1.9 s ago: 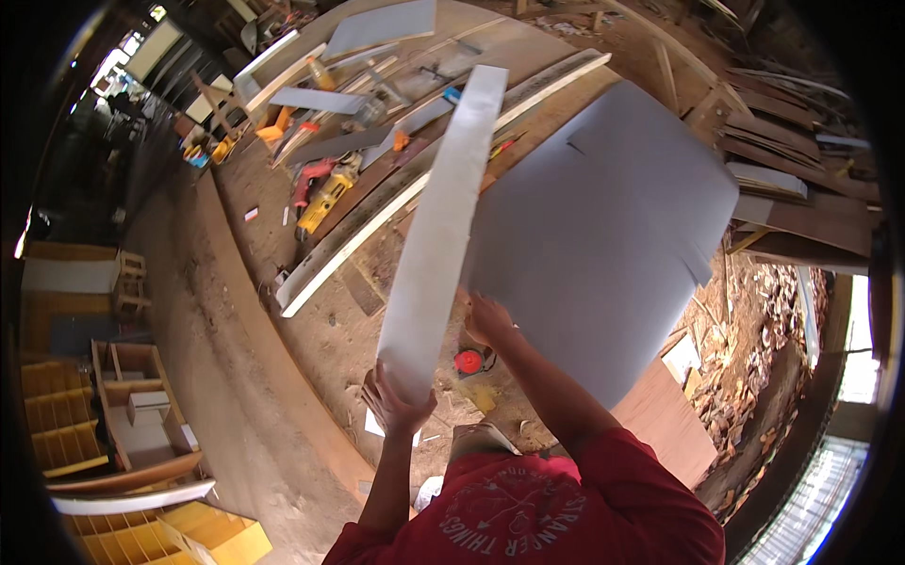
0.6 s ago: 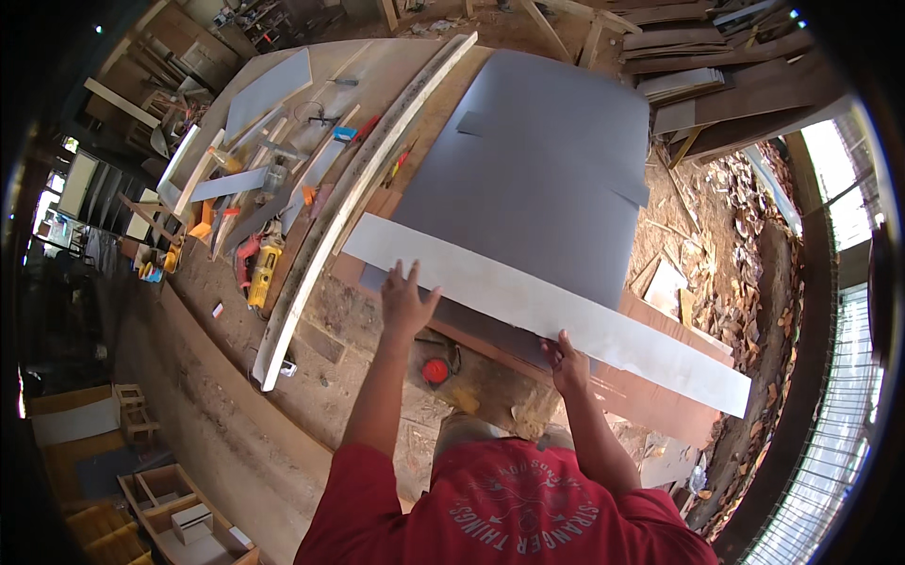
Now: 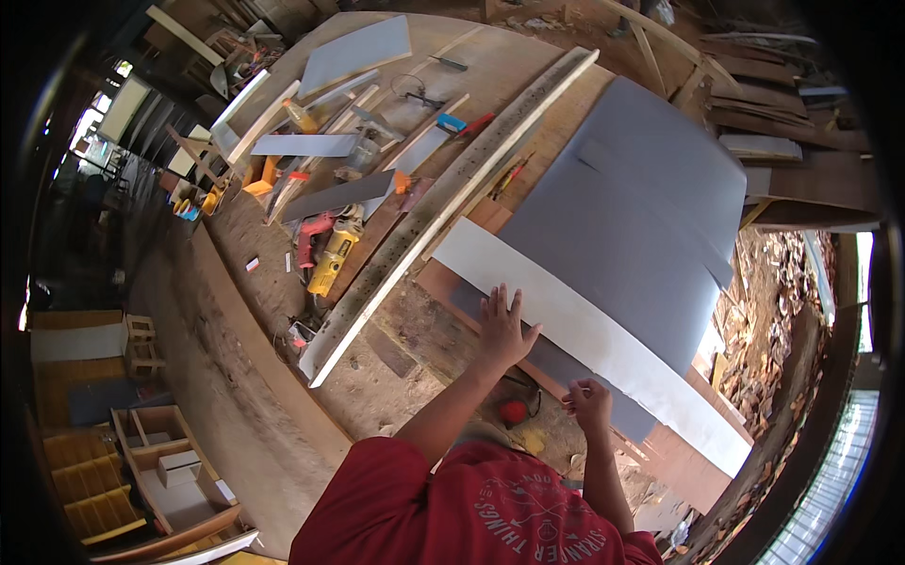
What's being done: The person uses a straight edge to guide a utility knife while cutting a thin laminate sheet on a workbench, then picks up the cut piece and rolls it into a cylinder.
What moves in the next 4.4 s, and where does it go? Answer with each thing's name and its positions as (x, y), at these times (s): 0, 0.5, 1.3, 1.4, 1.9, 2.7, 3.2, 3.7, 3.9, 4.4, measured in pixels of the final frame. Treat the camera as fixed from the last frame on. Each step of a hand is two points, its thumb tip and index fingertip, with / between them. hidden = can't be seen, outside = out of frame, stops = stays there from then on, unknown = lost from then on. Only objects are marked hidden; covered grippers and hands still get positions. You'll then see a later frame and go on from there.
long white laminate strip (straight edge): (591, 333) (601, 339) (601, 339) (601, 339) (601, 339) (601, 339) (615, 352) (585, 369) (581, 379) (582, 380)
red utility knife: (478, 124) (478, 124) (478, 124) (478, 124) (476, 106) (571, 481) (670, 413) (665, 419) stops
left hand: (537, 325)/(517, 290) (450, 384)/(435, 357) (475, 156)/(474, 154) (473, 147)/(469, 140) (477, 126)/(471, 128) (543, 455)/(559, 438) (576, 346)/(557, 320) (570, 339)/(541, 315) (574, 346)/(549, 318) (579, 343)/(556, 318)
right hand: (572, 382)/(572, 388) (545, 374)/(543, 375) (508, 378)/(512, 382) (506, 395)/(509, 399) (498, 409)/(504, 414) (566, 491)/(572, 488) (655, 424)/(683, 398) (656, 438)/(673, 397) stops

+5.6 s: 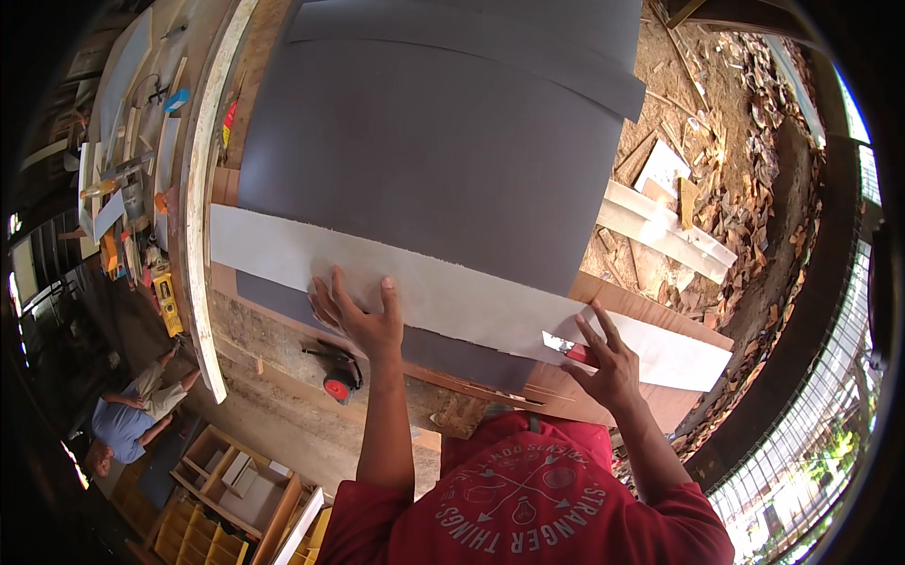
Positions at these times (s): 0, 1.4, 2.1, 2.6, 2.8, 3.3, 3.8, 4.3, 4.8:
long white laminate strip (straight edge): (460, 301) (449, 295) (446, 295) (448, 292) (448, 291) (455, 294) (458, 296) (461, 291) (457, 275)
red utility knife: (573, 350) (575, 349) (577, 350) (579, 349) (577, 348) (576, 349) (574, 350) (571, 346) (561, 298)
left hand: (388, 280)/(334, 267) (390, 282)/(336, 270) (386, 288)/(336, 280) (394, 284)/(346, 267) (395, 282)/(347, 265) (390, 285)/(344, 268) (391, 283)/(343, 268) (395, 280)/(342, 261) (451, 289)/(343, 251)
right hand: (567, 370)/(579, 318) (568, 369)/(579, 318) (571, 366)/(580, 318) (572, 365)/(582, 317) (571, 366)/(581, 318) (569, 368)/(579, 318) (567, 368)/(578, 318) (566, 365)/(576, 314) (552, 315)/(556, 281)

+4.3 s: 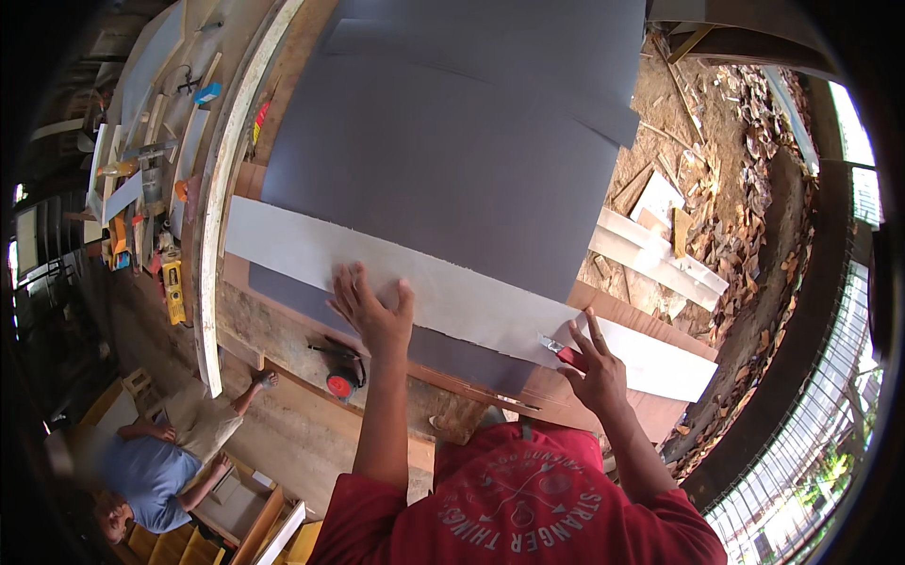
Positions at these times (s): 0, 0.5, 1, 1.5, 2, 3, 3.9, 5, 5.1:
long white laminate strip (straight edge): (464, 304) (453, 295) (424, 277) (422, 277) (436, 279) (434, 276) (435, 280) (447, 280) (448, 280)
red utility knife: (567, 355) (560, 303) (294, 192) (285, 196) (328, 204) (330, 207) (438, 214) (544, 298) (543, 297)
left hand: (406, 283)/(357, 262) (458, 294)/(360, 251) (438, 281)/(369, 244) (433, 270)/(377, 244) (433, 277)/(374, 243) (443, 283)/(373, 241) (464, 290)/(366, 245) unknown
right hand: (562, 373)/(572, 324) (552, 318)/(556, 288) (298, 202)/(310, 194) (289, 202)/(299, 195) (331, 213)/(341, 205) (336, 216)/(347, 208) (448, 229)/(458, 223) (537, 309)/(547, 301) (536, 307)/(546, 301)

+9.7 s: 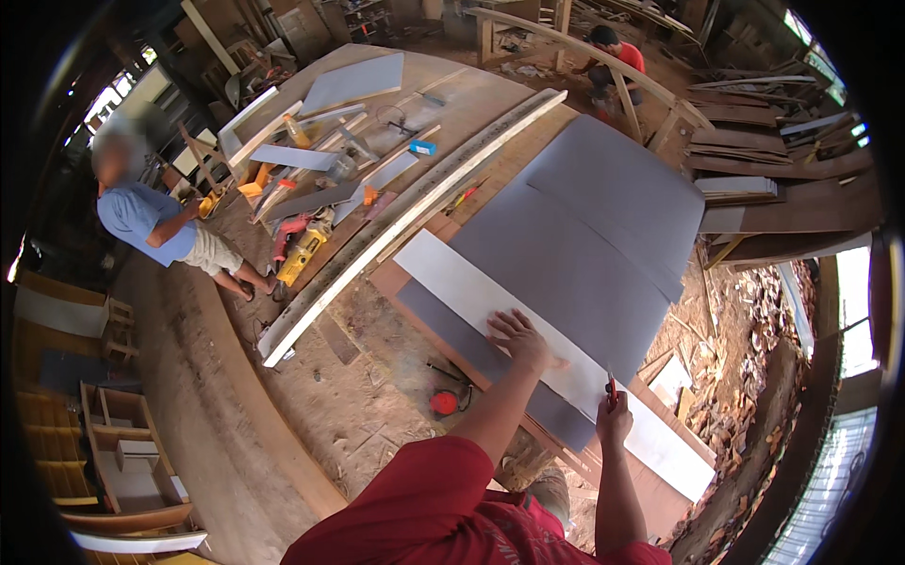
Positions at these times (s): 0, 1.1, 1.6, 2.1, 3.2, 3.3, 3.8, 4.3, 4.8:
long white laminate strip (straight edge): (554, 357) (536, 350) (536, 348) hidden (534, 347) stops
red utility knife: (611, 390) (585, 333) (582, 354) stops
right hand: (605, 397)/(612, 397) (583, 339)/(586, 346) (578, 363)/(584, 364) stops

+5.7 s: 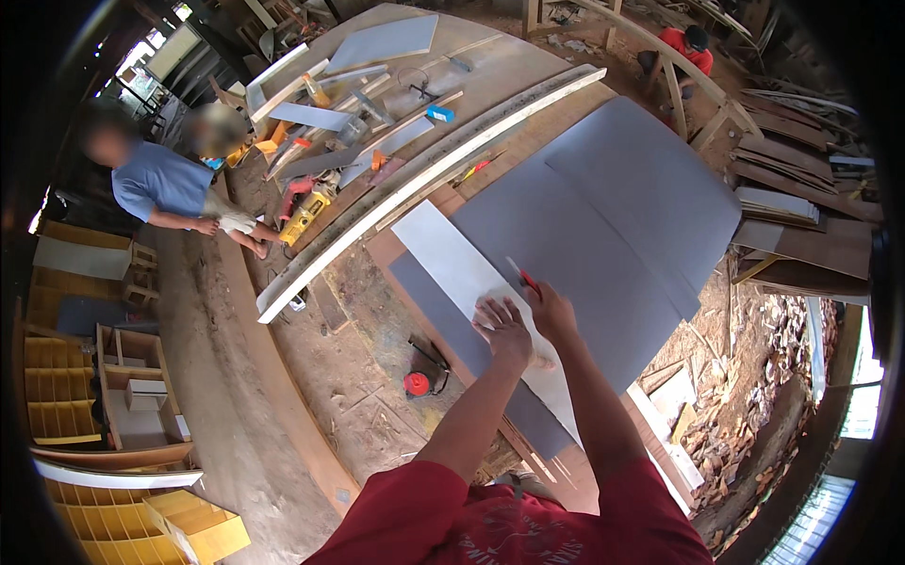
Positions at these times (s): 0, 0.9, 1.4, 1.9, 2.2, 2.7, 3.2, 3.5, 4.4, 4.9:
long white laminate strip (straight edge): (534, 350) (522, 329) (517, 332) (534, 351) (538, 362) (542, 370) (540, 370) (542, 365) (517, 323) (526, 338)
red utility knife: (526, 280) (468, 230) (485, 255) (531, 307) (560, 342) (600, 392) (626, 424) (631, 414) (466, 231) (502, 270)
left hand: (544, 366)/(502, 299) (529, 344)/(512, 306) (546, 370)/(505, 301) (545, 371)/(502, 299) (541, 370)/(498, 297) (540, 368)/(495, 296) (540, 367)/(494, 294) (544, 367)/(501, 296) stops
right hand: (529, 290)/(535, 294) (468, 236)/(478, 238) (492, 264)/(497, 263) (538, 317)/(543, 314) (566, 352)/(572, 348) (607, 401)/(611, 398) (632, 431)/(637, 431) (635, 417)/(644, 416) (468, 237)/(478, 238) (507, 279)/(515, 276)

